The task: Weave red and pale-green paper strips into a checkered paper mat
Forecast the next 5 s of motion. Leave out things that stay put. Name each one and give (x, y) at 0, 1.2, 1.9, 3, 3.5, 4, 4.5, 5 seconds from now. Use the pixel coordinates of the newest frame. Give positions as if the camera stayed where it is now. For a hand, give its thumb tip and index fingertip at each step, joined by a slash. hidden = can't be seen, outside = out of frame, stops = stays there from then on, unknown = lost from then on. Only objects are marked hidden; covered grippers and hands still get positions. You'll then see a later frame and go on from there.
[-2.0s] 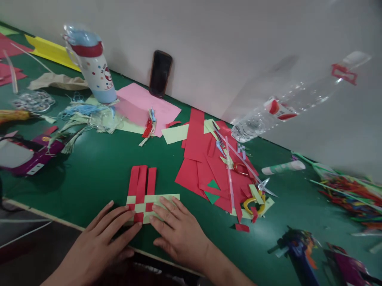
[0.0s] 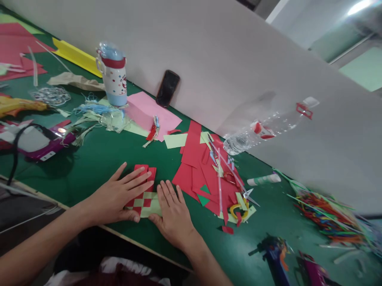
left hand: (140, 219)/(153, 184) (128, 216)/(140, 199) (135, 216)/(141, 219) (130, 216)/(142, 214) (133, 214)/(143, 215) (131, 213)/(141, 205) (125, 204)/(136, 200) (132, 214)/(146, 213)
right hand: (150, 212)/(157, 186) (151, 235)/(150, 208) (167, 213)/(166, 214) (156, 231)/(154, 218) (167, 211)/(160, 206) (156, 223)/(148, 216) (155, 219)/(151, 223) (175, 212)/(166, 206)

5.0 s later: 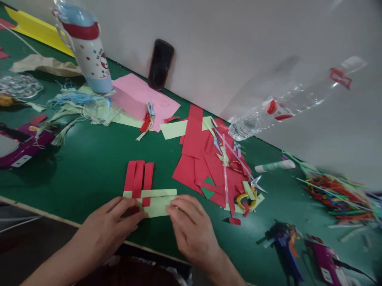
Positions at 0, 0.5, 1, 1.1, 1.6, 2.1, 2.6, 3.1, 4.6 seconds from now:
left hand: (129, 216)/(146, 213) (129, 218)/(146, 215) (135, 221)/(143, 206) (135, 221)/(142, 206) (128, 220)/(133, 212) (133, 223)/(146, 197) (135, 196)/(149, 185) (138, 218)/(151, 204) (141, 213)/(157, 198)
right hand: (177, 214)/(166, 208) (164, 222)/(156, 216) (167, 220)/(161, 209) (167, 219)/(163, 207) (168, 217)/(164, 208) (146, 239)/(148, 201) (143, 242)/(143, 201) (162, 202)/(158, 188) (157, 165)/(147, 150)

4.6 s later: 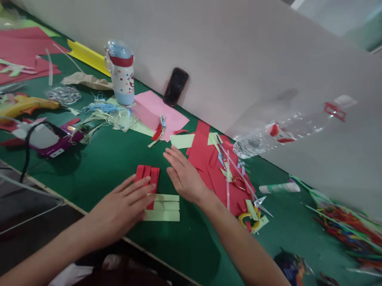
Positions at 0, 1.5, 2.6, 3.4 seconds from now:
red and pale-green woven paper mat: (147, 203) (131, 235) (150, 201) (148, 199)
left hand: (145, 214)/(161, 202) (126, 221)/(144, 216) (154, 216)/(156, 199) (151, 210)/(152, 195)
right hand: (165, 170)/(158, 156) (143, 254)/(139, 233) (168, 209)/(162, 208) (162, 210)/(162, 205)

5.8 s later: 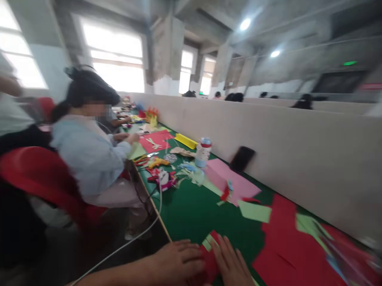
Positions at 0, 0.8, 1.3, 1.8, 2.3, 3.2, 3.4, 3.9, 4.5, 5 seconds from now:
red and pale-green woven paper mat: (209, 252) outside (247, 260) (248, 227) (246, 230) (243, 230) (242, 229) (238, 224) (241, 229) (245, 228)
left hand: (196, 282)/(203, 267) (197, 277)/(205, 285) (235, 246)/(232, 241) (246, 220)/(243, 211) (254, 234)/(243, 222) (252, 236)/(243, 223) (253, 237)/(246, 226) (247, 234)/(240, 220) (252, 236)/(243, 227) (241, 222)/(237, 215)

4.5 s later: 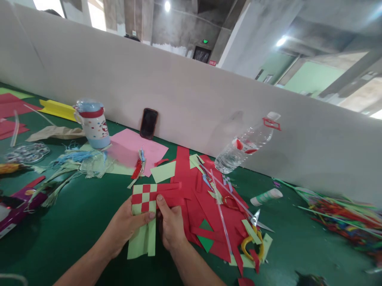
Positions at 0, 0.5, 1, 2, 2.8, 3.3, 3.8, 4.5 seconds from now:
red and pale-green woven paper mat: (149, 206) (152, 203) (145, 209) (140, 223) (139, 217) (139, 217) (136, 222) (130, 214)
left hand: (157, 210)/(153, 198) (146, 202)/(145, 190) (147, 204)/(142, 192) (142, 216)/(140, 215) (143, 214)/(144, 209) (143, 213)/(144, 210) (143, 219)/(141, 216) (136, 207)/(134, 207)
right hand: (159, 194)/(154, 196) (165, 191)/(155, 195) (154, 197)/(149, 197) (144, 207)/(144, 212) (142, 210)/(140, 206) (153, 197)/(150, 203) (153, 198)/(151, 204) (136, 218)/(141, 219)

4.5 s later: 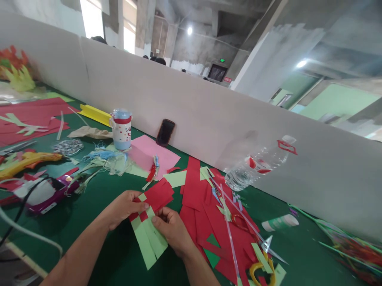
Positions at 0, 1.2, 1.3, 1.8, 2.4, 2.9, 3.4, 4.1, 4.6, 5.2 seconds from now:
red and pale-green woven paper mat: (146, 213) (149, 228) (145, 230) (138, 237) (138, 234) (136, 235) (137, 243) (140, 241) (140, 243) (137, 241)
left hand: (153, 207)/(149, 207) (146, 215)/(149, 212) (143, 217)/(146, 212) (143, 240)/(147, 221) (151, 232)/(152, 224) (145, 235)/(146, 226) (148, 246)/(145, 231) (144, 244)/(147, 238) (140, 262)/(146, 247) (140, 251)/(141, 250)
right hand: (152, 217)/(154, 220) (157, 219)/(159, 238) (155, 221)/(156, 236) (158, 225)/(154, 218) (166, 225)/(166, 221) (188, 215)/(185, 209) (156, 238)/(155, 239) (152, 233)/(155, 240) (153, 234)/(157, 240) (149, 253)/(150, 251)

